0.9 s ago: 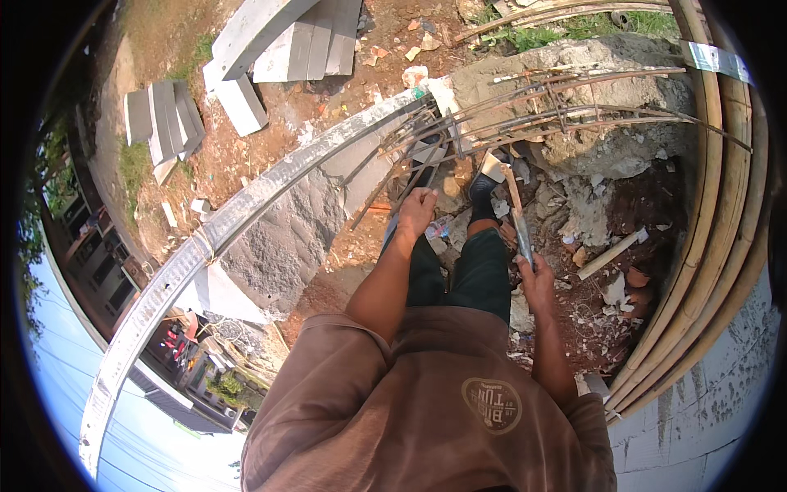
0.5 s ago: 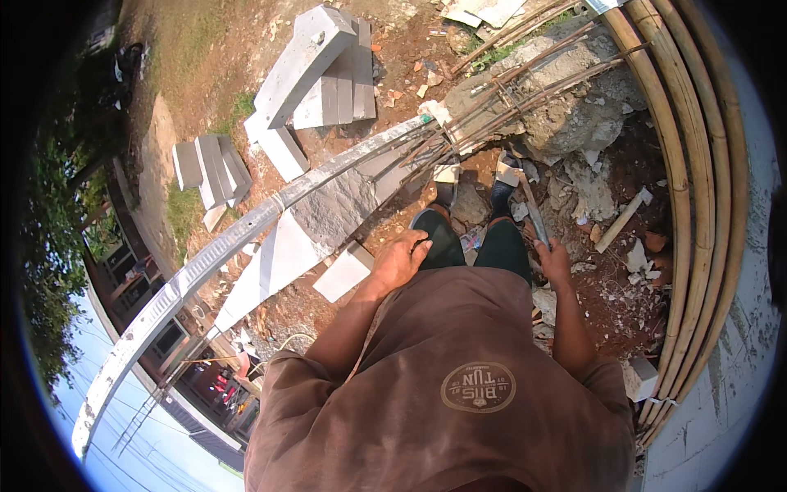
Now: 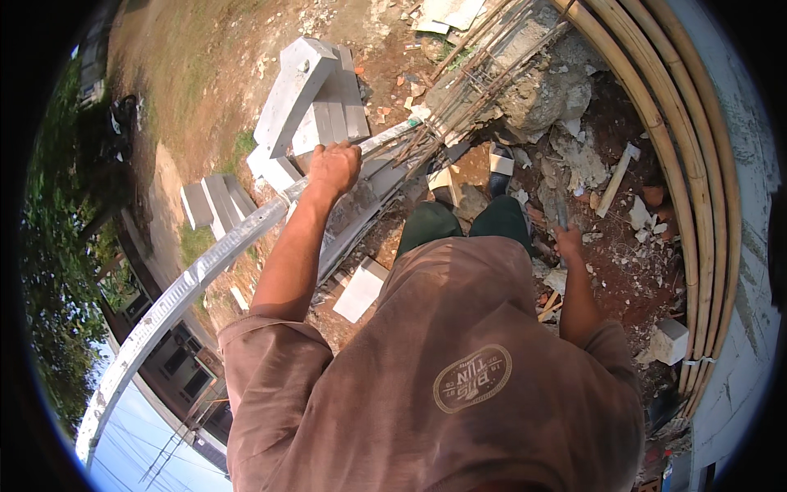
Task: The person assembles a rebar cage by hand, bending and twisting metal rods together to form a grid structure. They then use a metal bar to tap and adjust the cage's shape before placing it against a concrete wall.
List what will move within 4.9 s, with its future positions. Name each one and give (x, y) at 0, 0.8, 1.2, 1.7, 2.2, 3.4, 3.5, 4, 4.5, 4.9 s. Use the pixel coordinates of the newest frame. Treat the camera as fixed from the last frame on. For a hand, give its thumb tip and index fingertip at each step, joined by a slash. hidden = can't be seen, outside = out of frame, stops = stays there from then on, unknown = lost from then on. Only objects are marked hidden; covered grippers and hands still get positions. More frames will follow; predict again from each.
metal bar tool with grey handle: (561, 209) (520, 275) (496, 275) (504, 222) (468, 176) (455, 167) (455, 166) (456, 166) (452, 160) (443, 154)
left hand: (358, 162)/(352, 159) (370, 172)/(370, 166) (368, 164)/(363, 160) (362, 162)/(357, 155) (356, 168)/(358, 159) (345, 164)/(347, 159) (347, 165)/(350, 160) (346, 161)/(349, 158) (340, 159)/(346, 158) (338, 160)/(338, 159)
right hand: (557, 226)/(559, 229) (510, 290)/(509, 295) (485, 296)/(489, 297) (503, 246)/(507, 251) (475, 188)/(480, 197) (464, 175)/(468, 187) (464, 175)/(468, 187) (467, 174)/(470, 187) (461, 169)/(462, 179) (451, 164)/(455, 176)

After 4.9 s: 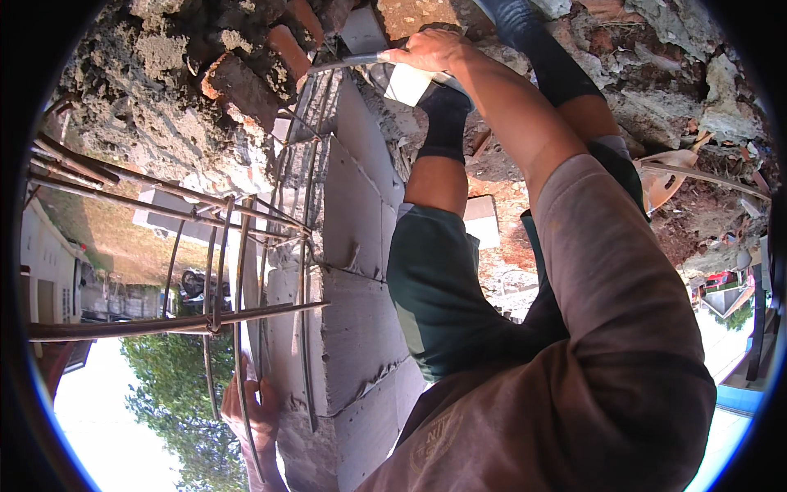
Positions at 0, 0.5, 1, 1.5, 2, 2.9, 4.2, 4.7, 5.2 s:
metal bar tool with grey handle: (360, 60) (360, 49) (365, 59) (380, 57) (413, 49) (571, 154) (168, 167) (208, 178) (213, 148)
left hand: (256, 381)/(254, 389) (263, 378)/(257, 385) (277, 379)/(275, 398) (285, 381)/(279, 396) (230, 383)/(232, 381) (166, 334)/(168, 311) (234, 305)/(233, 296) (214, 289)/(210, 255) (221, 249)/(238, 229)
right hand: (386, 61)/(419, 58) (372, 40)/(413, 31) (378, 58)/(412, 52) (381, 55)/(425, 58) (444, 55)/(489, 54) (612, 266)/(637, 256) (264, 248)/(284, 230) (271, 255)/(295, 234) (285, 232)/(306, 223)

